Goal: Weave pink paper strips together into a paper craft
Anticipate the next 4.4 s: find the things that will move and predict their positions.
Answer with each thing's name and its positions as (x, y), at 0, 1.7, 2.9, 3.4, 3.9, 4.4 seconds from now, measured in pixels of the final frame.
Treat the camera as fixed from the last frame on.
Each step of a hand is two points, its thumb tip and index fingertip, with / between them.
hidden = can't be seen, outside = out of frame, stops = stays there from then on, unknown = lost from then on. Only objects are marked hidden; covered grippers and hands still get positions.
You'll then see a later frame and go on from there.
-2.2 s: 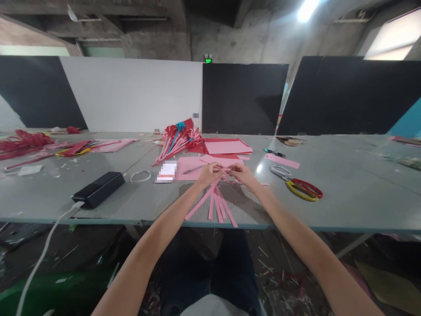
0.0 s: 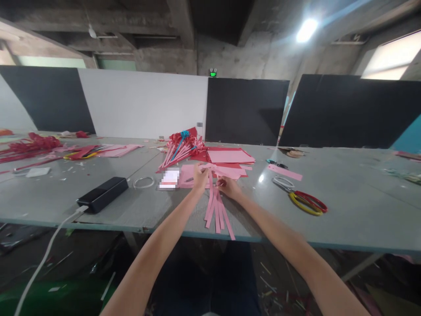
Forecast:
woven pink paper strip piece: (210, 169) (211, 170) (220, 176) stops
pink paper strip: (212, 207) (270, 177) (246, 187) (247, 189) stops
left hand: (209, 171)/(204, 164) (209, 172)/(213, 170) (222, 179)/(225, 178) (221, 178)/(223, 178) (221, 183)/(222, 184) (220, 180)/(223, 183)
right hand: (220, 187)/(217, 186) (277, 159)/(281, 159) (226, 178)/(227, 173) (227, 179)/(226, 173) (228, 184)/(223, 178) (227, 180)/(227, 173)

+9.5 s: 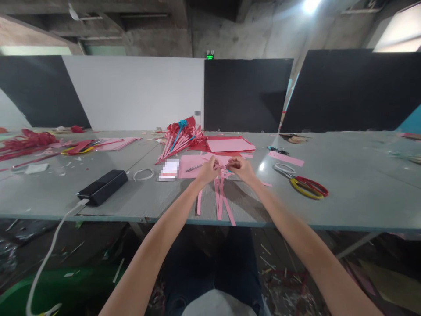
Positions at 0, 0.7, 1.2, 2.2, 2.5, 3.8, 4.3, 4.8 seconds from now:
woven pink paper strip piece: (220, 165) (222, 167) (223, 167) (224, 167) (224, 167) (210, 160) stops
pink paper strip: (221, 199) (221, 199) (221, 199) (221, 199) (221, 199) (221, 199) (230, 194) (230, 194)
left hand: (219, 169)/(219, 164) (220, 170)/(225, 169) (222, 171)/(227, 169) (226, 173)/(228, 166) (225, 171)/(228, 165) (209, 159)/(204, 154) (204, 157)/(197, 150) (207, 159)/(208, 158)
right hand: (227, 167)/(229, 163) (227, 170)/(228, 161) (227, 171)/(231, 163) (227, 171)/(230, 165) (225, 170)/(229, 164) (231, 166)/(230, 166) (226, 177)/(224, 178) (227, 176)/(223, 175)

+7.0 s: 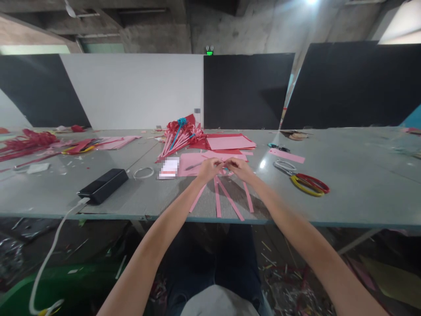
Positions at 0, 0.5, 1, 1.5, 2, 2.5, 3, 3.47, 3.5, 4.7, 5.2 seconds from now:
pink paper strip: (247, 190) (247, 191) (247, 191) (249, 193) (249, 193) (249, 194) (250, 193) (250, 193) (250, 193) (245, 185) (238, 186)

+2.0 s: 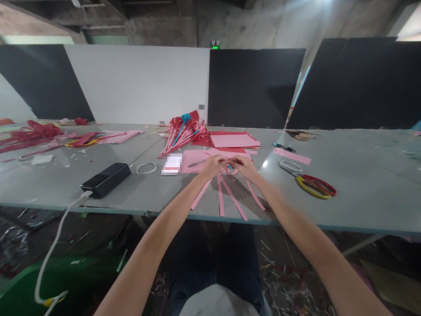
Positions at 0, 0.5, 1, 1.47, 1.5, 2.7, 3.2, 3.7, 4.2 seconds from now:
pink paper strip: (253, 192) (252, 193) (254, 193) (254, 193) (254, 193) (249, 184) (242, 185) stops

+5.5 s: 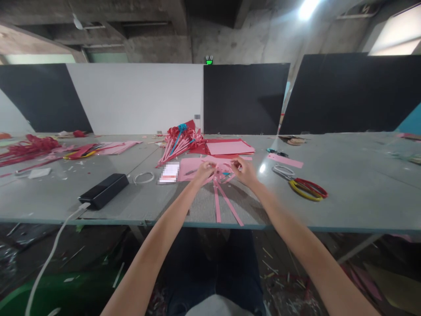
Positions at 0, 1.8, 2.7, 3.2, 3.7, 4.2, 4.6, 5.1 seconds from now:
woven pink paper strip piece: (218, 167) (209, 161) (217, 168) stops
pink paper strip: (230, 205) (228, 199) (231, 201) (236, 195) (240, 195) stops
left hand: (216, 170)/(217, 166) (206, 163)/(209, 161) (221, 171)/(221, 174) (219, 168)/(219, 172) (220, 170)/(219, 173) stops
right hand: (231, 165)/(230, 164) (225, 175)/(223, 171) (224, 178)/(223, 170) (223, 173)/(222, 173) stops

